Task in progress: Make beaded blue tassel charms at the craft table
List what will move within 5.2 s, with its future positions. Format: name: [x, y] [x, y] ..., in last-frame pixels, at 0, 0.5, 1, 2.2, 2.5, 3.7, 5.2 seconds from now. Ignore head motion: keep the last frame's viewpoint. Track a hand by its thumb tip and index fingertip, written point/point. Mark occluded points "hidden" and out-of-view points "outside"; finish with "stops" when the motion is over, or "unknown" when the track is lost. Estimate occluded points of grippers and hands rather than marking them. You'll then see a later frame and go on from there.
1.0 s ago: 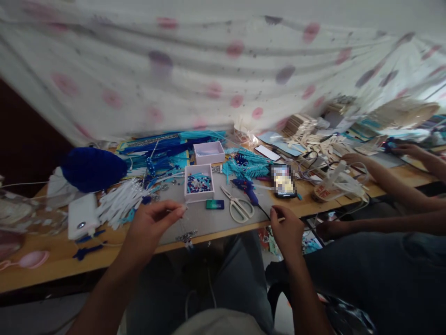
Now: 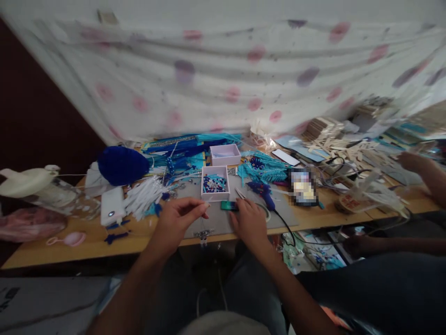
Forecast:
green and blue lighter: [229, 206] [222, 205] [231, 201] [221, 210] [235, 203] [238, 208] [213, 228]
left hand: [209, 204]/[208, 207] [207, 204]/[205, 208] [208, 203]/[206, 207] [212, 206]/[212, 210] [212, 206]/[211, 211] [215, 212]/[215, 215] [205, 187]/[206, 187]
right hand: [232, 210]/[234, 205] [228, 211]/[225, 209] [229, 203]/[224, 207] [223, 197]/[220, 215] [220, 203]/[218, 201] [217, 206]/[219, 214] [207, 219]/[204, 215]

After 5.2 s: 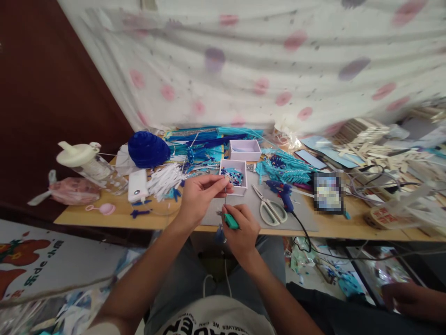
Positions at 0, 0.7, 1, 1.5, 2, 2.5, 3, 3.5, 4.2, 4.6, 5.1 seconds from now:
blue tassel charm with silver pendant and cord: [221, 226] [230, 221] [235, 223] [237, 220] [237, 219] [236, 219] [235, 219] [233, 219] stops
green and blue lighter: [231, 221] [268, 190] [266, 177] [265, 166] [269, 162] [269, 162] [264, 165] [260, 178] [257, 183] [255, 183] [250, 183]
left hand: [229, 179]/[229, 180] [244, 182]/[243, 188] [250, 185]/[247, 189] [247, 190]/[246, 189] [244, 205]/[243, 202] [243, 206]/[241, 205] [247, 177]/[245, 178] [243, 177]/[242, 178] [243, 179]/[241, 181] stops
right hand: [224, 211]/[221, 208] [248, 188]/[244, 187] [244, 178]/[245, 181] [244, 168]/[247, 172] [247, 162]/[250, 166] [248, 163]/[251, 168] [242, 169]/[246, 173] [265, 163]/[252, 180] [263, 170]/[254, 191] [252, 172]/[254, 193] [248, 177]/[250, 194]

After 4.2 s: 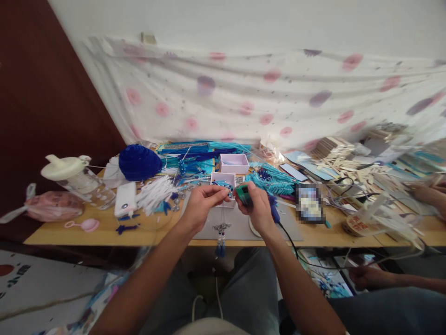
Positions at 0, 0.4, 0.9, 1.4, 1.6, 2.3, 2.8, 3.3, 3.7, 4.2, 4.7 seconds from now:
green and blue lighter: [243, 195] [242, 194] [237, 194] [237, 193] [237, 194] [240, 198] [232, 216] stops
left hand: [231, 191]/[229, 192] [230, 192]/[229, 193] [230, 193]/[229, 194] [231, 193]/[230, 195] [231, 194]/[230, 195] [230, 194]/[228, 196] [229, 196]/[227, 199] [231, 204]/[230, 207] [231, 205]/[230, 207] [229, 201]/[226, 205] [228, 201]/[226, 205]
right hand: [248, 182]/[241, 202] [238, 184]/[241, 204] [235, 188]/[237, 204] [234, 187]/[238, 204] [235, 187]/[239, 204] [242, 192]/[238, 205] [234, 206]/[231, 203] [234, 187]/[236, 194] [226, 197]/[228, 201] [229, 194]/[224, 195] [224, 189]/[228, 198]

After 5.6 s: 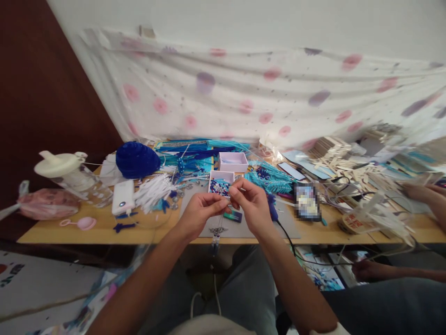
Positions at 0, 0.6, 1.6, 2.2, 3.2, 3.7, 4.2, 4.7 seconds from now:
blue tassel charm with silver pendant and cord: [216, 234] [217, 232] [216, 236] [227, 239] [228, 236] stops
left hand: [230, 201]/[231, 205] [229, 192]/[228, 195] [227, 196]/[230, 199] [229, 199]/[220, 209] [223, 194]/[215, 207] [225, 194]/[225, 199] [226, 199]/[222, 209] [225, 198]/[222, 208]
right hand: [230, 188]/[234, 198] [234, 182]/[226, 180] [228, 197]/[230, 195] [227, 202]/[223, 206] [225, 203]/[221, 202] [230, 200]/[225, 203] stops

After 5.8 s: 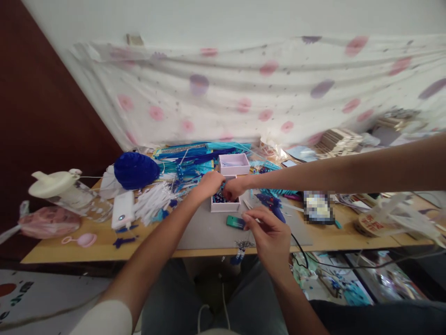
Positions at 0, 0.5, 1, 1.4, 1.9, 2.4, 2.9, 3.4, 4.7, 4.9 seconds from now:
blue tassel charm with silver pendant and cord: [242, 248] [244, 247] [246, 251] [247, 249] [246, 215] [229, 186] [231, 197] stops
small white bead: hidden hidden hidden hidden hidden [195, 194] [193, 208] [198, 205] stops
right hand: [244, 214]/[242, 218] [245, 216]/[243, 220] [246, 215]/[244, 219] [246, 214]/[244, 218] [250, 151]/[244, 154] [207, 191]/[207, 195] [198, 208]/[196, 212] [204, 206]/[202, 210] stops

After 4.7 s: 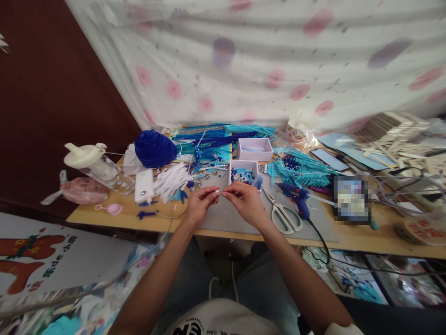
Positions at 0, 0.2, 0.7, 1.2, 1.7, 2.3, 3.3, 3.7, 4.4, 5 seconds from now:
small white bead: [217, 190] [217, 190] [217, 191] [218, 191] [218, 191] [220, 190] [221, 191] [214, 200] [223, 199] [226, 192]
left hand: [218, 193]/[218, 188] [218, 193]/[218, 188] [219, 194]/[218, 189] [218, 194]/[219, 189] [220, 194]/[220, 190] [220, 193]/[221, 189] [221, 194]/[221, 190] [214, 196]/[214, 194] [222, 198]/[224, 205] [226, 191]/[224, 202]
right hand: [222, 193]/[221, 196] [223, 192]/[221, 196] [223, 192]/[221, 196] [223, 191]/[221, 195] [223, 192]/[219, 194] [224, 194]/[222, 190] [228, 191]/[224, 193] [238, 208]/[229, 204] [230, 203]/[227, 206] [226, 201]/[226, 193]

